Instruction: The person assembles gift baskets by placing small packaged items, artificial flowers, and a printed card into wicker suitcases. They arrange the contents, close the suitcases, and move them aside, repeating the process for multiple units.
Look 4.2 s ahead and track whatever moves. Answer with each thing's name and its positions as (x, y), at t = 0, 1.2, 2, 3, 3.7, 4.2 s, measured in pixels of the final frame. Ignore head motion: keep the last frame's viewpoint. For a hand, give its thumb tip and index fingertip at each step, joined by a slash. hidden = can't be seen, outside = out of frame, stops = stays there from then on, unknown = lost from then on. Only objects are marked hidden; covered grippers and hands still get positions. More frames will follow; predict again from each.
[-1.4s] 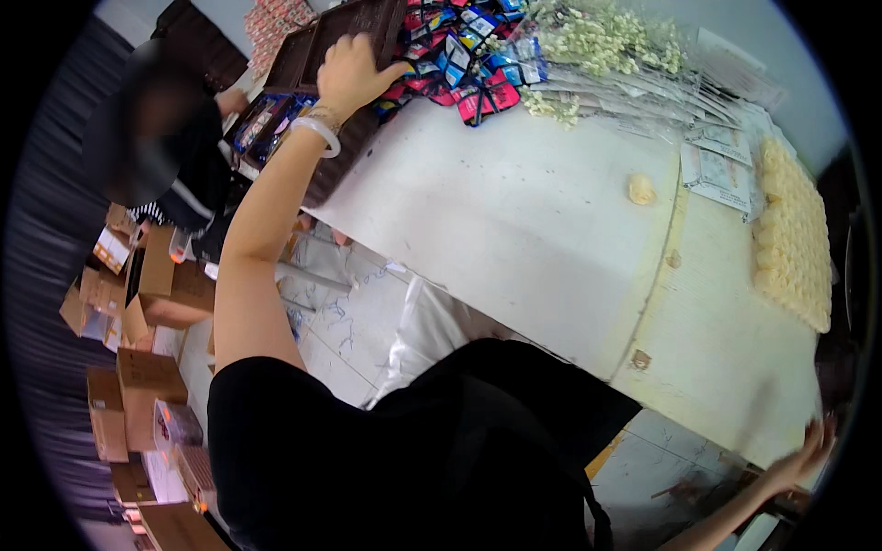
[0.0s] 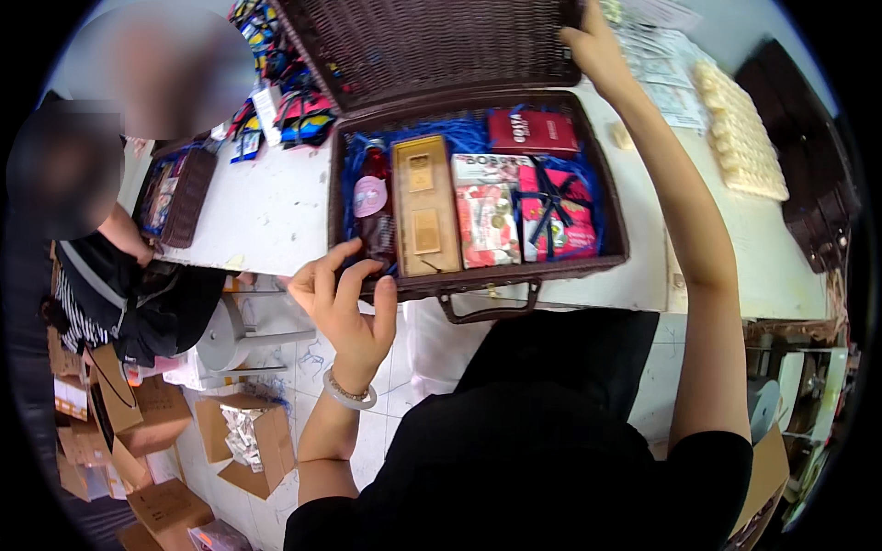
cream artificial rose: (622, 135) (401, 140) stops
left hand: (374, 279)/(369, 269) (479, 265)/(478, 182) (478, 280)/(475, 193) (457, 238)/(463, 176) (474, 279)/(504, 210) (467, 277)/(497, 208)
right hand: (569, 28)/outside (425, 138)/(412, 125) (538, 21)/(542, 15) outside (569, 140)/(568, 134) (544, 182)/(538, 172)

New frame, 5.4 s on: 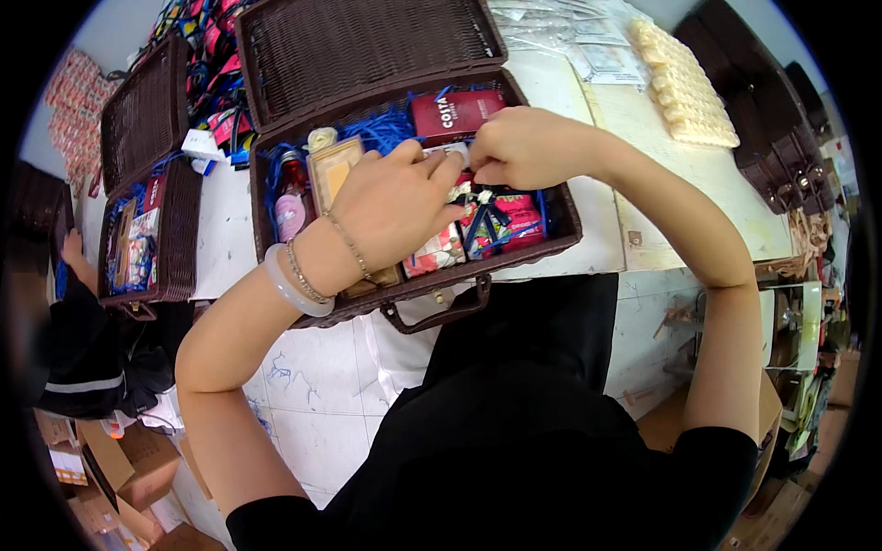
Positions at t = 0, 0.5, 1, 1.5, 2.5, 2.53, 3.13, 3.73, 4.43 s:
small white flower sprig: (471, 196) (465, 200) (465, 218) stops
printed wedding card: hidden hidden hidden (614, 38) (330, 198) (326, 207) (333, 193) (344, 215) (344, 215)
printed wedding card: hidden hidden hidden hidden (362, 280) (360, 289) (179, 220) (172, 205) outside
left hand: (453, 216)/(455, 167) (453, 215)/(458, 178) (452, 226)/(465, 177) (459, 237)/(472, 169) (292, 173)/(252, 120) (283, 177)/(244, 125) (191, 151)/(211, 138) (175, 104)/(222, 78) (235, 89)/(257, 100)
right hand: (491, 176)/(490, 163) (495, 169)/(488, 167) (615, 45)/(616, 51) (648, 49)/(644, 54) (398, 141)/(400, 142) (389, 156)/(392, 158) (381, 139)/(387, 139) (350, 123)/(352, 92) (618, 1)/(635, 7)

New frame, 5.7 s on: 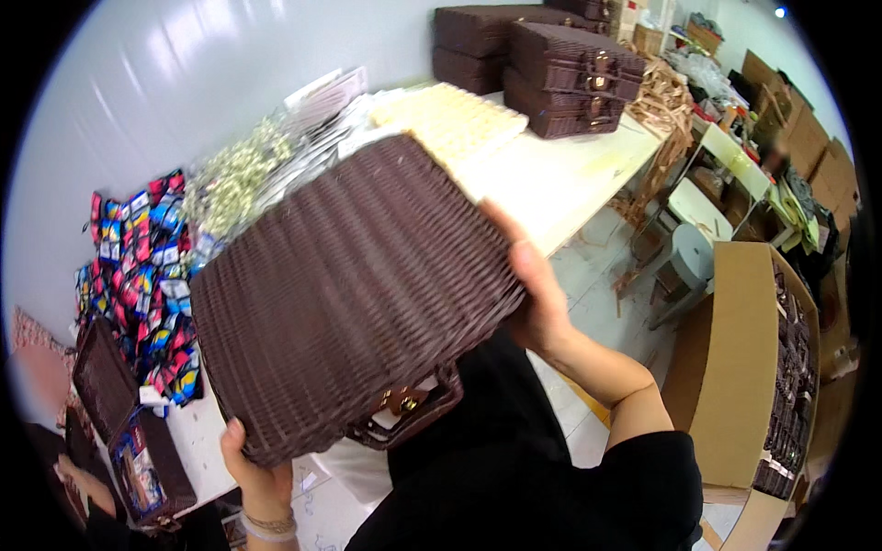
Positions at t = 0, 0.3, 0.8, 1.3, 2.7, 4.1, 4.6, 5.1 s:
brown wicker suitcase: (358, 296) (503, 151) (528, 0) outside (507, 34) stops
pair of closed brown wicker suitcases: (572, 79) (572, 79) (572, 79) (572, 79) (568, 90) outside outside outside
left hand: (226, 416)/(245, 377) (351, 155)/(386, 147) outside outside (499, 93)/(506, 106) outside outside (418, 154)/(397, 192)
right hand: (524, 246)/(480, 215) (655, 114)/(617, 101) outside outside (622, 91)/(603, 108) outside outside outside

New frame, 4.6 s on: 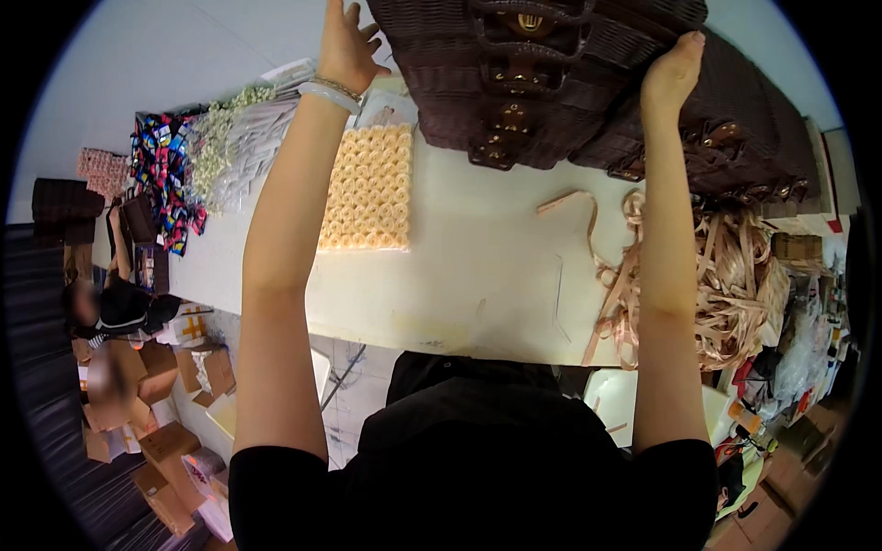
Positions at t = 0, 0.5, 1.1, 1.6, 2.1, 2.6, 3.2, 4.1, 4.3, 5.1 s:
pair of closed brown wicker suitcases: (537, 34) (501, 16) stops
tray of cream roses: (367, 189) (367, 189) (376, 192) (401, 227) (434, 222) (436, 250) (381, 238) (336, 226) stops
clear plastic tray: hidden hidden hidden hidden hidden (242, 176) (242, 176) (251, 167) (246, 175) (333, 215)
bunch of small white flower sprigs: hidden hidden hidden hidden hidden (243, 156) (243, 156) (247, 155) (253, 161) (367, 218)
left hand: outside/(362, 10) (294, 207)/(290, 210) (338, 228)/(331, 214) (359, 255)/(357, 247) (312, 279)/(296, 257) (362, 181)/(363, 149) (335, 241)/(328, 219) (226, 189)/(227, 175) (219, 201)/(219, 190) (275, 256)/(277, 250)
right hand: (693, 39)/(672, 42) (720, 107)/(724, 93) (437, 231)/(457, 218) (466, 260)/(476, 257) (492, 258)/(505, 255) (473, 302)/(490, 306) (453, 279)/(459, 273) (243, 179)/(236, 141) (249, 184)/(244, 151) (354, 241)/(385, 225)

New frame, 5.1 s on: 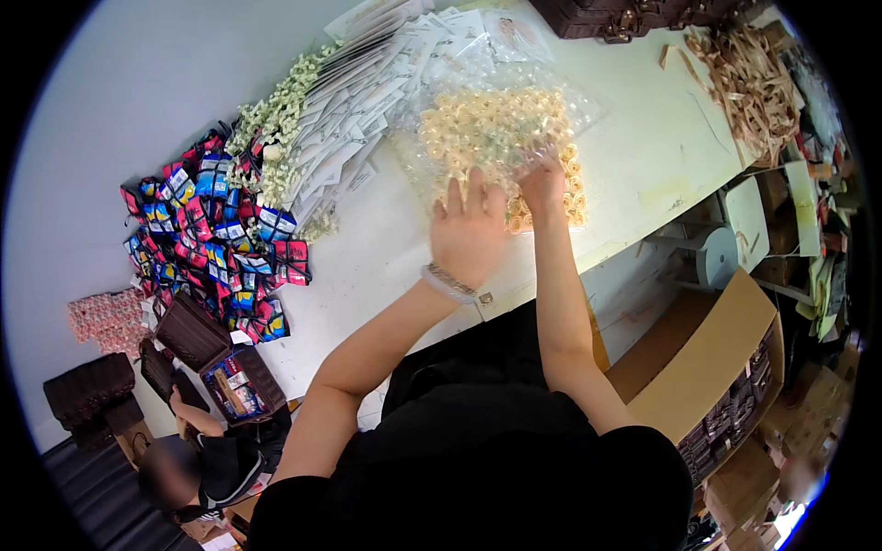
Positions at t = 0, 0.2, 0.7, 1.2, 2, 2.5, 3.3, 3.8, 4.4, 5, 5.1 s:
tray of cream roses: (503, 149) (503, 149) (503, 149) (503, 149) (503, 149) (503, 149) (497, 194) (327, 105) (342, 105) (343, 103) (336, 105)
clear plastic tray: (496, 138) (472, 86) (367, 84) (705, 284) hidden hidden hidden hidden hidden hidden hidden
bunch of small white flower sprigs: (507, 145) (504, 152) (333, 82) stops
left hand: (478, 203)/(483, 188) (402, 181)/(401, 156) (329, 196)/(298, 165) (515, 75)/(527, 66) (522, 180)/(535, 146) (453, 219)/(435, 194) (442, 199)/(410, 178) (271, 130)/(260, 133) (274, 165)/(273, 152) (245, 157)/(240, 156) (235, 155)/(231, 155)
right hand: (533, 155)/(542, 133) (534, 152)/(547, 135) (603, 142)/(588, 120) (694, 366)/(702, 359) (578, 537)/(572, 548) (626, 238)/(637, 227) (578, 227)/(589, 195) (420, 83)/(418, 53) (409, 81)/(404, 61) (411, 79)/(407, 63) (401, 80)/(398, 63)

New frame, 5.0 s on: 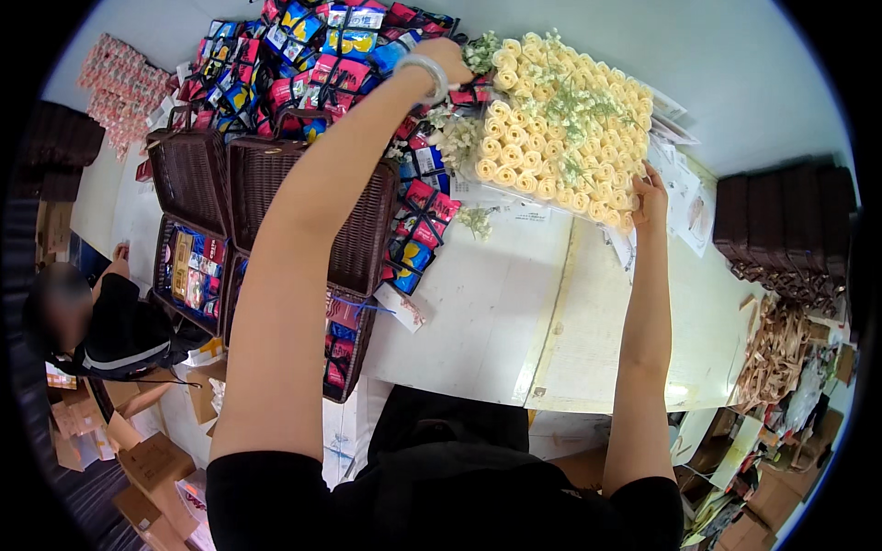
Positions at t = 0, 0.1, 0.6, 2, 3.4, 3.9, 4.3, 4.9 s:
brown wicker suitcase: (338, 282) (338, 282) (338, 282) (338, 282) (338, 282) (338, 282) (338, 282) (317, 289)
tray of cream roses: (565, 129) (560, 125) (538, 117) (535, 149) stops
cream artificial rose: hidden hidden (473, 96) (509, 275) hidden (376, 385) (446, 312) (427, 244)
small white box: (401, 307) (401, 307) (401, 307) (401, 307) (395, 313) (322, 428) (164, 241) hidden
left hand: (463, 77)/(453, 69) (460, 66)/(449, 60) (471, 91)/(448, 74) (506, 264)/(508, 264) (238, 315)/(232, 307) (342, 397)/(337, 388) (189, 251)/(171, 236) (238, 290)/(226, 275)
right hand: (633, 177)/(637, 160) (629, 171)/(634, 155) (614, 154)/(619, 142) (518, 294)/(523, 237) (426, 303)/(434, 289) (387, 387)/(387, 370) (444, 295)/(452, 298) (407, 223)/(420, 226)

